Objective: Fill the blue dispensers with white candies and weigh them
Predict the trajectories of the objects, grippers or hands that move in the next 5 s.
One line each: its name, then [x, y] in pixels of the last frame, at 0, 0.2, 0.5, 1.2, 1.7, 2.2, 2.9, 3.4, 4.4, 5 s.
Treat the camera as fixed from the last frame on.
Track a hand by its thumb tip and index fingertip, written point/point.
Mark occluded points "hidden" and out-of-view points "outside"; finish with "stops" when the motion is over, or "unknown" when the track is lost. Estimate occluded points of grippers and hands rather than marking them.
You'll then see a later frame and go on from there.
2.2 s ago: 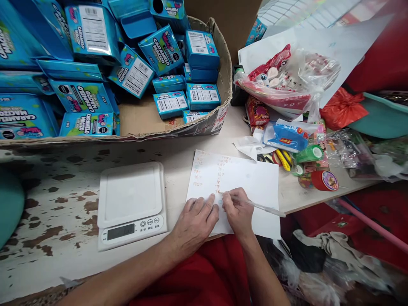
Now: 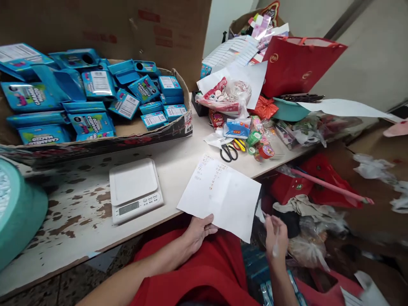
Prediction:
white paper sheet with handwriting: [220, 197] [217, 197] [217, 199] [220, 204] [219, 209] [219, 211] [221, 227] [231, 208] [233, 200] [262, 169]
clear white pen: [277, 241] [265, 204] [247, 185] [257, 184] [259, 188] [263, 190] [274, 202] [288, 196] [292, 198] [320, 174]
left hand: [215, 213]/[213, 213] [212, 214]/[210, 214] [210, 217]/[208, 215] [209, 220]/[208, 216] [207, 222]/[209, 221] [204, 219]/[205, 225] [199, 225]/[202, 227] [189, 226]/[192, 223] [196, 201]/[194, 186] [196, 201]/[197, 184]
right hand: [266, 217]/[270, 215] [258, 191]/[263, 186] [236, 173]/[237, 169] [237, 175]/[239, 177] [239, 179]/[243, 181] [241, 179]/[245, 181] [248, 184]/[252, 186] [262, 176]/[262, 178] [267, 176]/[267, 179] [295, 151]/[293, 156]

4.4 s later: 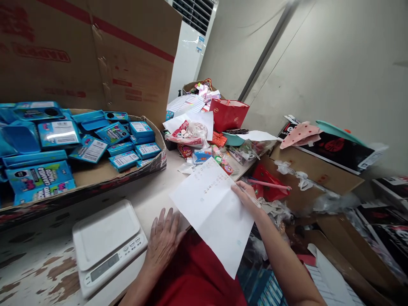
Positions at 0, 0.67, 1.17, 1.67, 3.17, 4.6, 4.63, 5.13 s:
white paper sheet with handwriting: [215, 211] [228, 182] [229, 117] [211, 113] [210, 116] stops
clear white pen: [249, 197] [259, 178] [244, 114] [221, 107] [186, 173] [129, 201] [133, 202] [179, 168]
right hand: [232, 187]/[233, 190] [243, 167]/[243, 170] [238, 108]/[241, 106] [215, 108]/[220, 101] [188, 167]/[184, 162] [142, 198]/[141, 206] [144, 199]/[144, 208] [172, 167]/[175, 169]

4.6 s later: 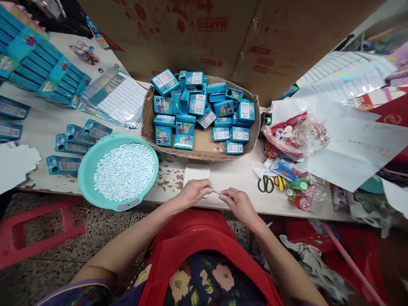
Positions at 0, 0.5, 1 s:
clear white pen: [216, 191] [255, 167] hidden
left hand: [213, 190]/[214, 192] [193, 191]/[191, 187] [179, 216]/[178, 212]
right hand: [222, 196]/[219, 197] [251, 163]/[252, 164] unknown

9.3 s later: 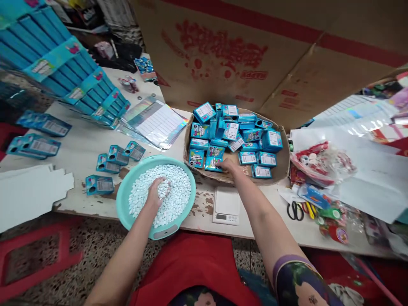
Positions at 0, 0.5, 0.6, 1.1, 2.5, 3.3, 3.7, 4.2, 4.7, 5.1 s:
blue candy dispenser: [215, 159] [224, 153] [234, 159] [218, 199] [202, 209] [178, 202] [177, 199] stops
handful of white candies: [164, 189] [157, 191] [158, 191] [162, 191] [161, 197] [156, 197] [157, 192] [160, 194] [156, 197] [157, 196]
left hand: [165, 179]/[165, 179] [157, 182]/[159, 183] [157, 182]/[159, 184] [162, 182]/[163, 183] [160, 187]/[161, 190] [153, 183]/[156, 187] [157, 178]/[156, 185] [159, 178]/[160, 184] [154, 178]/[159, 187] [155, 178]/[159, 186]
right hand: [215, 160]/[220, 161] [224, 158]/[228, 150] [231, 168]/[234, 157] [214, 207]/[222, 197] [205, 213]/[200, 207] [167, 207]/[174, 198] [167, 203]/[173, 196] [168, 203]/[175, 196] [168, 204]/[173, 198] [165, 204]/[172, 198]

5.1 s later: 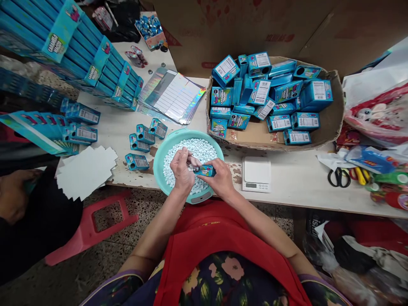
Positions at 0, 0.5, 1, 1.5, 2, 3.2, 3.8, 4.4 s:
blue candy dispenser: [204, 171] [213, 169] [223, 171] [202, 171] [201, 169] [259, 170] [219, 168] [259, 171]
handful of white candies: [191, 166] [194, 164] [197, 162] [184, 165] [187, 163] [194, 162] [206, 162] hidden
left hand: [186, 148]/[191, 156] [182, 143]/[187, 145] [201, 160]/[198, 163] [180, 152]/[182, 157] [180, 146]/[186, 156] [191, 149]/[192, 156] [203, 145]/[205, 159] [208, 151]/[204, 150]
right hand: [198, 174]/[203, 168] [206, 175]/[212, 166] [217, 175]/[224, 165] [196, 174]/[200, 167] [196, 173]/[201, 165] [254, 173]/[260, 166] [214, 173]/[217, 164] [254, 174]/[259, 166]

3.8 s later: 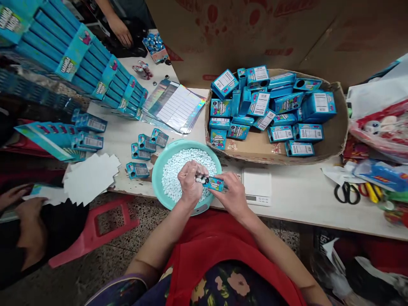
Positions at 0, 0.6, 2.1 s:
blue candy dispenser: [214, 184] [256, 187] [267, 183]
blue candy dispenser: [219, 123] [219, 123] [244, 200]
left hand: [197, 161]/[199, 174] [206, 163]/[202, 161] [202, 180]/[203, 178]
right hand: [210, 187]/[213, 179] [251, 189]/[257, 181] [234, 210]/[247, 187]

